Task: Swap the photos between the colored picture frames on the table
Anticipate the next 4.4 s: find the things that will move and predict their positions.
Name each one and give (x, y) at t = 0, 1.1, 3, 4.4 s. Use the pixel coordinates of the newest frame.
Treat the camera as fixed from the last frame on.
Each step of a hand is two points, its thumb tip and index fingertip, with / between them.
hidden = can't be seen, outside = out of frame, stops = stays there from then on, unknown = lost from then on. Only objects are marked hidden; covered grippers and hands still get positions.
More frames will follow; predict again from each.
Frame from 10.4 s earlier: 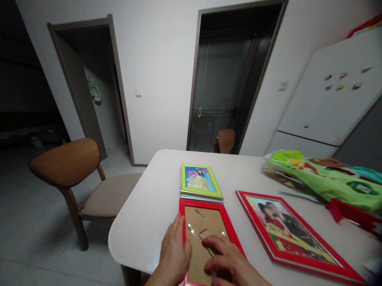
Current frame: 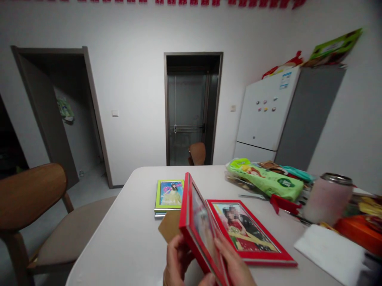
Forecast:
small red picture frame: (201, 229) (243, 222) (237, 218) (232, 214)
lime green picture frame: (171, 195) (171, 195) hidden (172, 243)
left hand: (208, 268)/(188, 232) (186, 232)/(181, 223) unknown
right hand: (213, 238)/(209, 223) (212, 212)/(208, 205) (233, 244)/(228, 228) (157, 239)/(156, 241)

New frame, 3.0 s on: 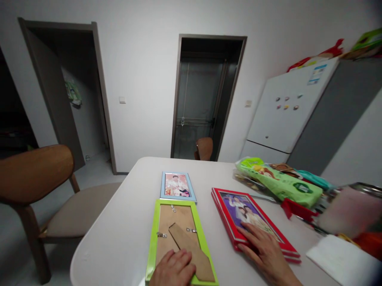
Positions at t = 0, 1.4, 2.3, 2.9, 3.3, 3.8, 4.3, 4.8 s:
lime green picture frame: hidden (178, 235) (175, 236) (185, 249) (184, 240) (189, 240) (185, 244) (180, 244)
brown backing board with stand: hidden (179, 235) (177, 235) (172, 231) (128, 237) (124, 240) (120, 240) (120, 240)
photo of a woman in a yellow dress with beige back: hidden hidden hidden hidden (182, 238) (187, 239) (182, 244) (175, 242)
right hand: (240, 243)/(236, 227) (162, 230)/(161, 231) (180, 229)/(178, 219) (182, 244)/(175, 228) (201, 233)/(203, 217) (205, 231)/(207, 212) (200, 237)/(206, 215) (195, 233)/(190, 219)

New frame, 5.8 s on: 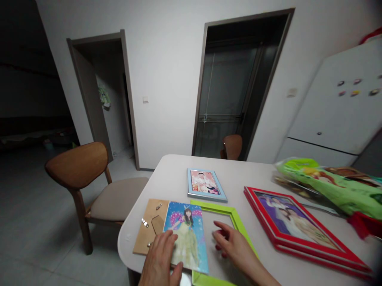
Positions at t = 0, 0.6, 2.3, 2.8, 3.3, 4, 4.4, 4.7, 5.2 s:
brown backing board with stand: (154, 227) (154, 227) (218, 241) stops
photo of a woman in a yellow dress with beige back: (186, 237) (199, 225) hidden hidden hidden hidden hidden hidden hidden
left hand: (175, 263)/(177, 238) (192, 227)/(190, 218) (220, 285)/(211, 250) outside/(217, 274) outside/(213, 273) (206, 265)/(211, 271) (205, 262)/(211, 268) stops
right hand: (216, 231)/(213, 222) (221, 221)/(214, 213) (244, 268)/(230, 248) (244, 244)/(236, 238) (241, 238)/(238, 243) (208, 214)/(205, 217) (206, 209)/(206, 214) (212, 215)/(207, 217) (208, 205)/(208, 207)

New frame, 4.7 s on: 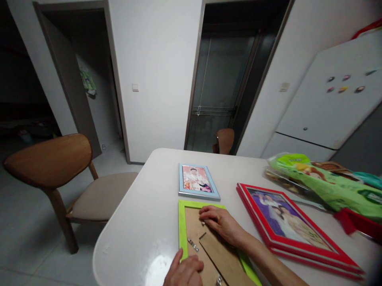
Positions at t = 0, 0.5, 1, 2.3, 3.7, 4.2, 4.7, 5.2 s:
lime green picture frame: (212, 244) (213, 245) (214, 251) (276, 230) (299, 222) stops
brown backing board with stand: (211, 245) (212, 246) (213, 251) (262, 225) hidden hidden hidden hidden
light blue picture frame: (198, 180) (198, 180) (198, 180) (198, 180) hidden (200, 239) (209, 246) (208, 244)
left hand: (195, 274)/(202, 282) (197, 276)/(203, 285) outside unknown
right hand: (205, 219)/(199, 221) (200, 206)/(201, 209) (192, 246)/(193, 257) (302, 249)/(273, 223) (258, 255)/(252, 228) outside/(201, 263) (211, 278)/(203, 278) (228, 237)/(219, 237)

